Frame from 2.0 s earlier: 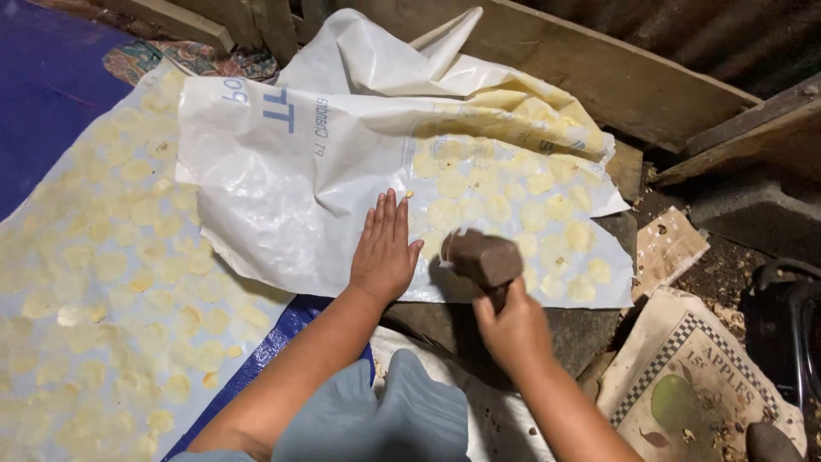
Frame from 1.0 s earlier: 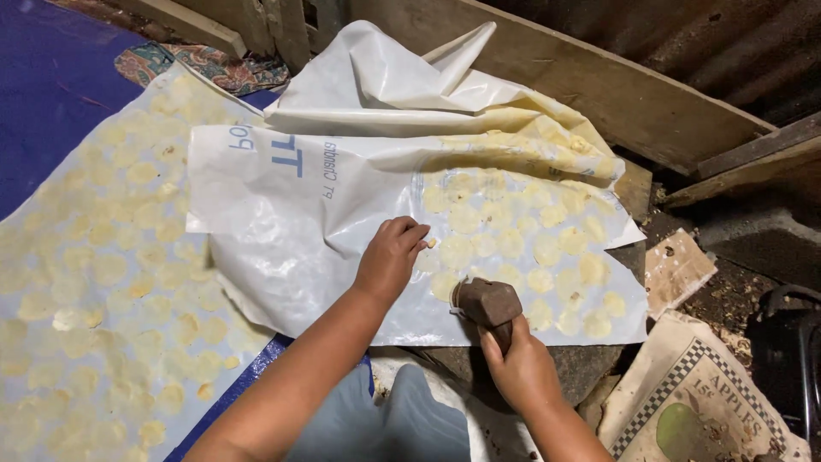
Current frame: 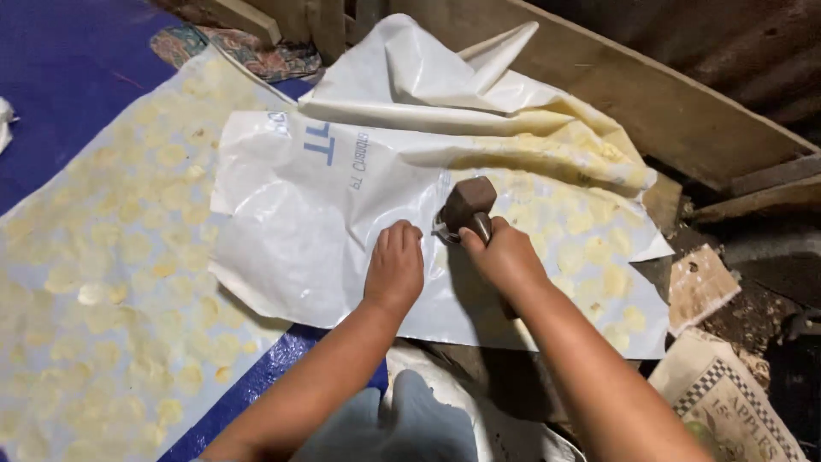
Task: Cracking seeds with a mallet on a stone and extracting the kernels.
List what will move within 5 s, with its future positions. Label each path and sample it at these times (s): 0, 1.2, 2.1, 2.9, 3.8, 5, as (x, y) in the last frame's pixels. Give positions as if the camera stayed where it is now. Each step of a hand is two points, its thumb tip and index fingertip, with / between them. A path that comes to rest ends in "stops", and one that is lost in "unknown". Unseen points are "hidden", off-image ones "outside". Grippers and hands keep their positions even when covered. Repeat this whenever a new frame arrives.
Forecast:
wooden-handled mallet: (472, 214) (662, 408) outside stops
white printed plastic sheet with flattened chips: (443, 216) (443, 216) (466, 254) (468, 248) (481, 266) (427, 219)
left hand: (415, 239)/(420, 238) (395, 252)/(397, 236) (364, 383)/(356, 376) (429, 75)/(393, 55) (453, 147)/(425, 120) (172, 75)/(176, 72)
right hand: (463, 235)/(487, 243) (660, 395)/(642, 404) (522, 371)/(496, 377) (604, 380)/(593, 386) (596, 376)/(599, 381) (630, 343)/(642, 351)

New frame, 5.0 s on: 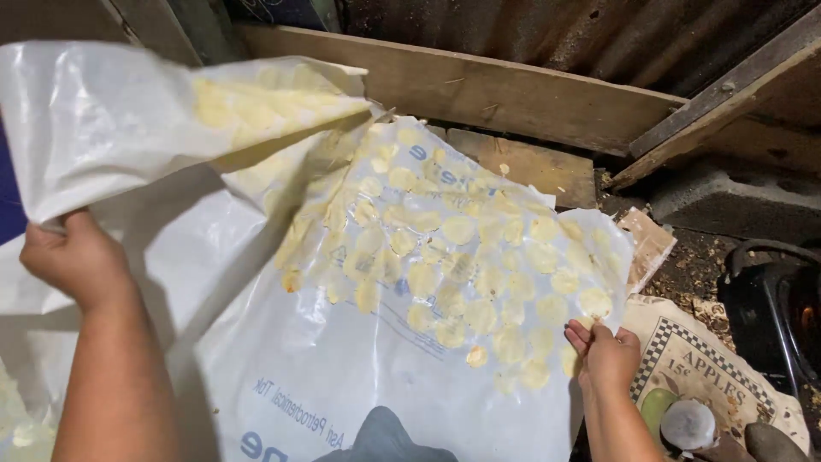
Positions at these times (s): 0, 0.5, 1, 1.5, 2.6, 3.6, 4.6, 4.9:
wooden-handled mallet: (699, 434) (699, 434) (699, 434) (699, 434) (699, 434) (699, 434) outside (715, 457)
white printed plastic sheet with flattened chips: (359, 269) (352, 282) (353, 286) (351, 289) (372, 198) (367, 229) (371, 272) (369, 246)
left hand: (67, 201)/(71, 197) (97, 246)/(7, 212) (138, 233)/(122, 233) (134, 241)/(130, 247) (10, 198)/(27, 157) (306, 391)/(346, 352) (442, 287)/(466, 252) (438, 218)/(445, 157)
right hand: (600, 325)/(613, 329) (601, 291)/(594, 300) (594, 285)/(604, 290) (594, 290)/(606, 292) (648, 120)/(671, 113) (568, 379)/(559, 363) outside outside

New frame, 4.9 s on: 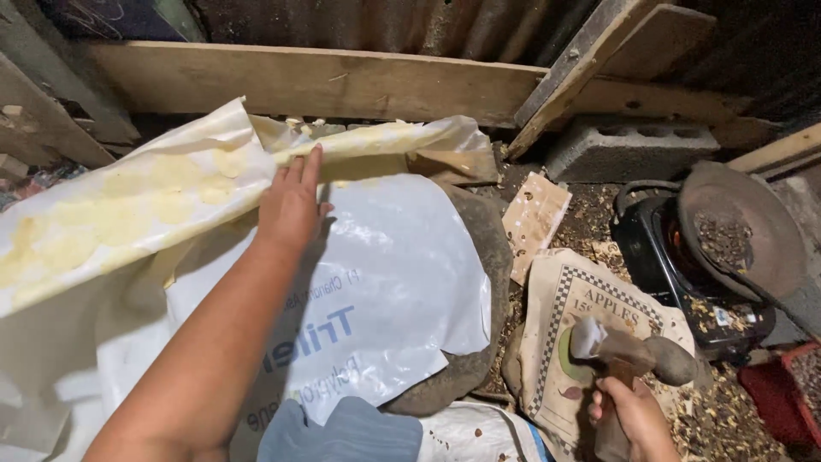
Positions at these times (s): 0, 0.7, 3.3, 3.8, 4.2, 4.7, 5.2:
wooden-handled mallet: (616, 370) (426, 302) (443, 251) stops
white printed plastic sheet with flattened chips: (276, 250) (249, 296) (651, 234) stops
perforated metal skimmer with wooden handle: (741, 276) (741, 276) (741, 276) (728, 271) (728, 275) (790, 262) (778, 270)
left hand: (326, 208)/(315, 146) (370, 372)/(367, 339) unknown
right hand: (604, 382)/(600, 387) (443, 337)/(454, 311) (314, 366)/(295, 329) (761, 331)/(794, 347) (761, 330)/(750, 317) (796, 336)/(794, 320) (805, 341)/(796, 324)

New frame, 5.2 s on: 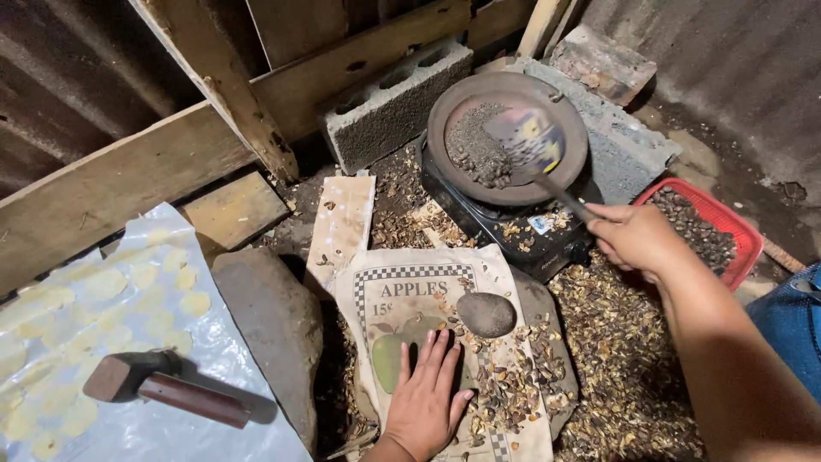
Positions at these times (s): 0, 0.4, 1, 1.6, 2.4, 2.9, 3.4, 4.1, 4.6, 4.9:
perforated metal skimmer with wooden handle: (539, 169) (539, 133) (534, 146) (547, 164) (526, 174) (512, 179) (512, 173) (489, 255) (512, 176) (495, 183)
scoop of roasted brown seeds: hidden hidden hidden hidden (505, 155) (502, 159) (495, 156) (461, 247) (413, 328) (411, 333)
left hand: (471, 392)/(453, 347) (470, 392)/(453, 348) (468, 391)/(453, 347) (468, 390)/(451, 345) (512, 461)/(521, 417) (494, 437)/(511, 433) (413, 327)/(416, 318) (459, 355)/(401, 307) (435, 359)/(426, 336) (432, 356)/(427, 347)
right hand: (593, 228)/(585, 211) (598, 226)/(591, 199) (581, 225)/(575, 204) (618, 252)/(612, 226) (595, 240)/(581, 224) (588, 244)/(586, 234) (588, 247)/(588, 236) (632, 331)/(621, 308) (568, 228)/(569, 214) (476, 335)/(458, 302)

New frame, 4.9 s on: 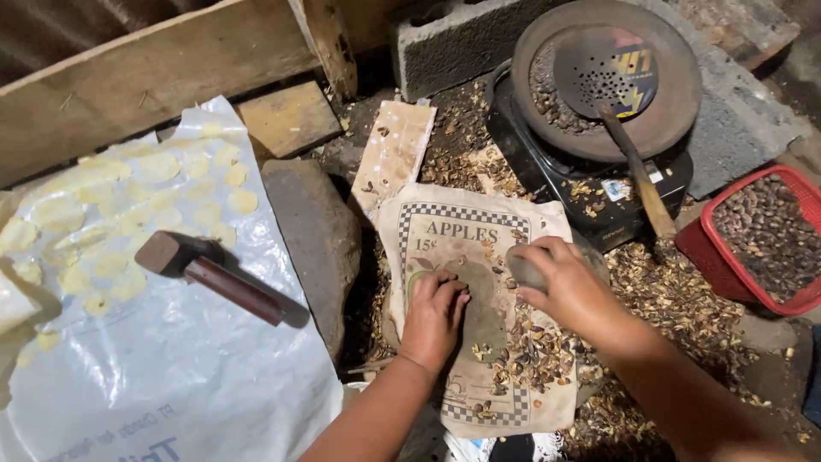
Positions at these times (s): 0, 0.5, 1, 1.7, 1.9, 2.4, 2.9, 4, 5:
smooth oval grey stone: (530, 267) (498, 297) (502, 287) (498, 278) (496, 283) (478, 284) (483, 285) (480, 274) (474, 277)
left hand: (472, 299)/(469, 290) (463, 302)/(465, 283) (477, 290)/(469, 286) (458, 289)/(457, 281) (459, 286)/(457, 281) (454, 287)/(453, 266) (458, 287)/(456, 278) (466, 291)/(457, 271) (448, 289)/(451, 271)
right hand: (524, 287)/(513, 251) (492, 312)/(489, 279) (497, 307)/(508, 277) (486, 290)/(501, 264) (479, 284)/(495, 264) (474, 296)/(477, 266) (480, 297)/(484, 273) (483, 290)/(484, 257) (476, 288)/(473, 258)

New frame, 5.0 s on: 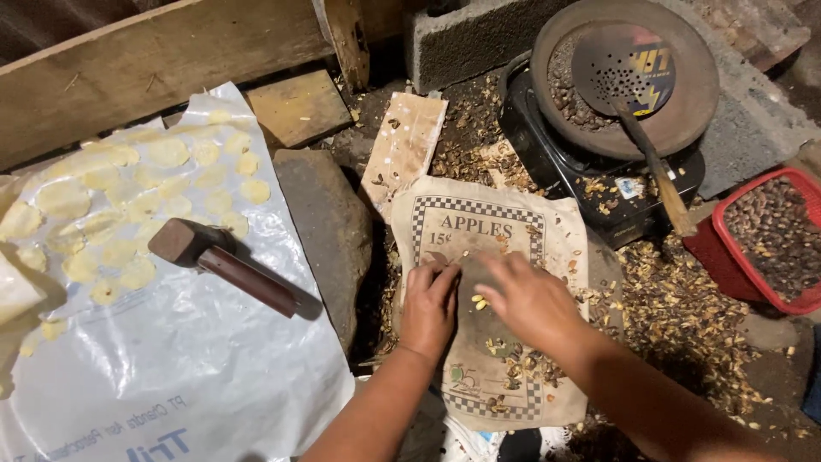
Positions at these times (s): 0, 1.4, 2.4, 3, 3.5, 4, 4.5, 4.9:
smooth oval grey stone: (484, 273) (475, 269) (469, 264) (498, 261) (526, 267) (500, 275) (545, 265) (542, 263)
scoop of roasted brown seeds: hidden hidden hidden hidden (469, 271) (466, 272) (477, 275) (477, 290)
left hand: (456, 285)/(459, 267) (460, 280)/(454, 262) (449, 285)/(442, 251) (462, 289)/(465, 258) (482, 287)/(464, 274) (477, 287)/(468, 274) (463, 283)/(470, 277) (468, 288)/(468, 280)
right hand: (486, 285)/(483, 254) (476, 281)/(479, 248) (467, 281)/(468, 252) (487, 272)/(499, 245) (520, 274)/(530, 253) (492, 281)/(501, 261) (534, 286)/(533, 257) (500, 317)/(498, 306)

